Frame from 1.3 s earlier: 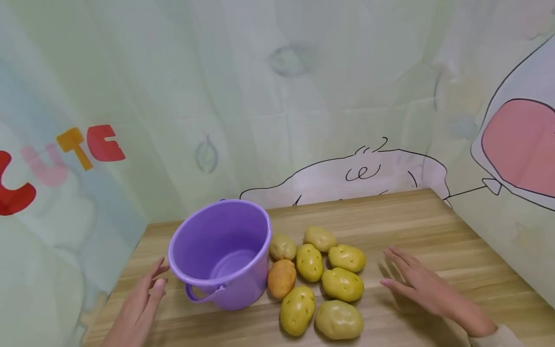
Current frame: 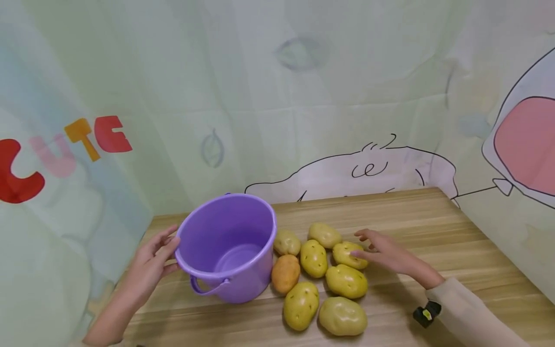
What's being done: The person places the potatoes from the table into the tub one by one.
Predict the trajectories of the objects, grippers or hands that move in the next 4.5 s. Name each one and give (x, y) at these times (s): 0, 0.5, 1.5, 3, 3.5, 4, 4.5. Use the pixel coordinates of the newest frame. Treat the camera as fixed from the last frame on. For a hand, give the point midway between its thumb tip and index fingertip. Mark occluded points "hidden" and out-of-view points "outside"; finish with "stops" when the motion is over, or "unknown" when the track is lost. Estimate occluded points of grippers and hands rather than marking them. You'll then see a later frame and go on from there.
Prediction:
yellow spotted potato: (349, 255) (349, 255) (351, 254) (360, 242) (358, 235) (356, 228) (352, 219)
right hand: (342, 241) (332, 246) (331, 247) (339, 235) (337, 227) (335, 222) (330, 213)

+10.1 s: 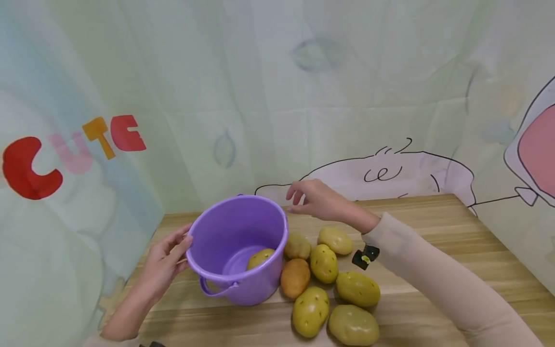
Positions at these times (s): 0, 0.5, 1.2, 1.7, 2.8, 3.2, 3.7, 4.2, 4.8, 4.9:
pale tan potato: (335, 240) (335, 240) (335, 240) (335, 240) (335, 239) (335, 239) (335, 237) (336, 229) (334, 221) (334, 219)
right hand: (278, 205) (295, 212) (312, 218) (315, 224) (313, 232) (313, 232) (313, 228) (314, 222) (314, 212) (315, 211)

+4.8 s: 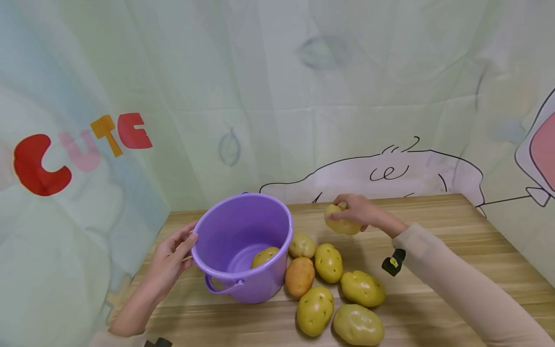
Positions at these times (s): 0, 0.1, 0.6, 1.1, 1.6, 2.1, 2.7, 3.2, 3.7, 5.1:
pale tan potato: (343, 220) (343, 218) (340, 210) (333, 204) (327, 200) (309, 200) (286, 206) (274, 211) (265, 218) (235, 264)
right hand: (319, 211) (320, 210) (317, 202) (310, 195) (302, 192) (284, 193) (260, 202) (248, 209) (239, 216) (248, 210)

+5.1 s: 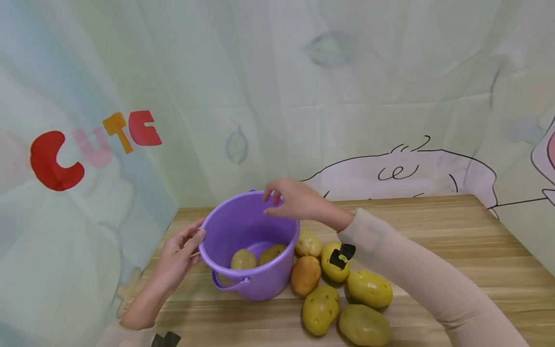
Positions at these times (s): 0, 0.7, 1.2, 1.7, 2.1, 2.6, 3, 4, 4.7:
right hand: (255, 208) (289, 200) (307, 209) (324, 228) (335, 251) (342, 273) (344, 281) (346, 281) (350, 275)

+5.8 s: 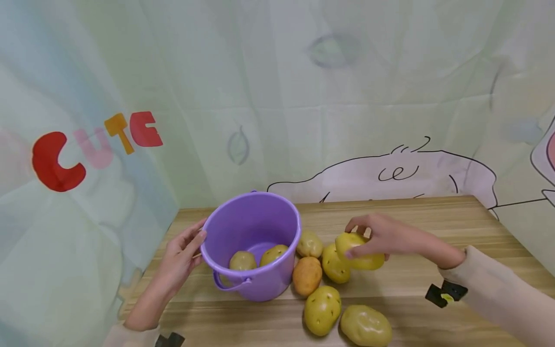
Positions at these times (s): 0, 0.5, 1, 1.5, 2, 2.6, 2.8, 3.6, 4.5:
large yellow spotted potato: (360, 252) (346, 243) (334, 233) (313, 225) (287, 220) (275, 225) (272, 227) (265, 241) (257, 267)
right hand: (334, 244) (322, 236) (310, 225) (289, 220) (264, 216) (251, 223) (249, 227) (246, 241) (263, 219)

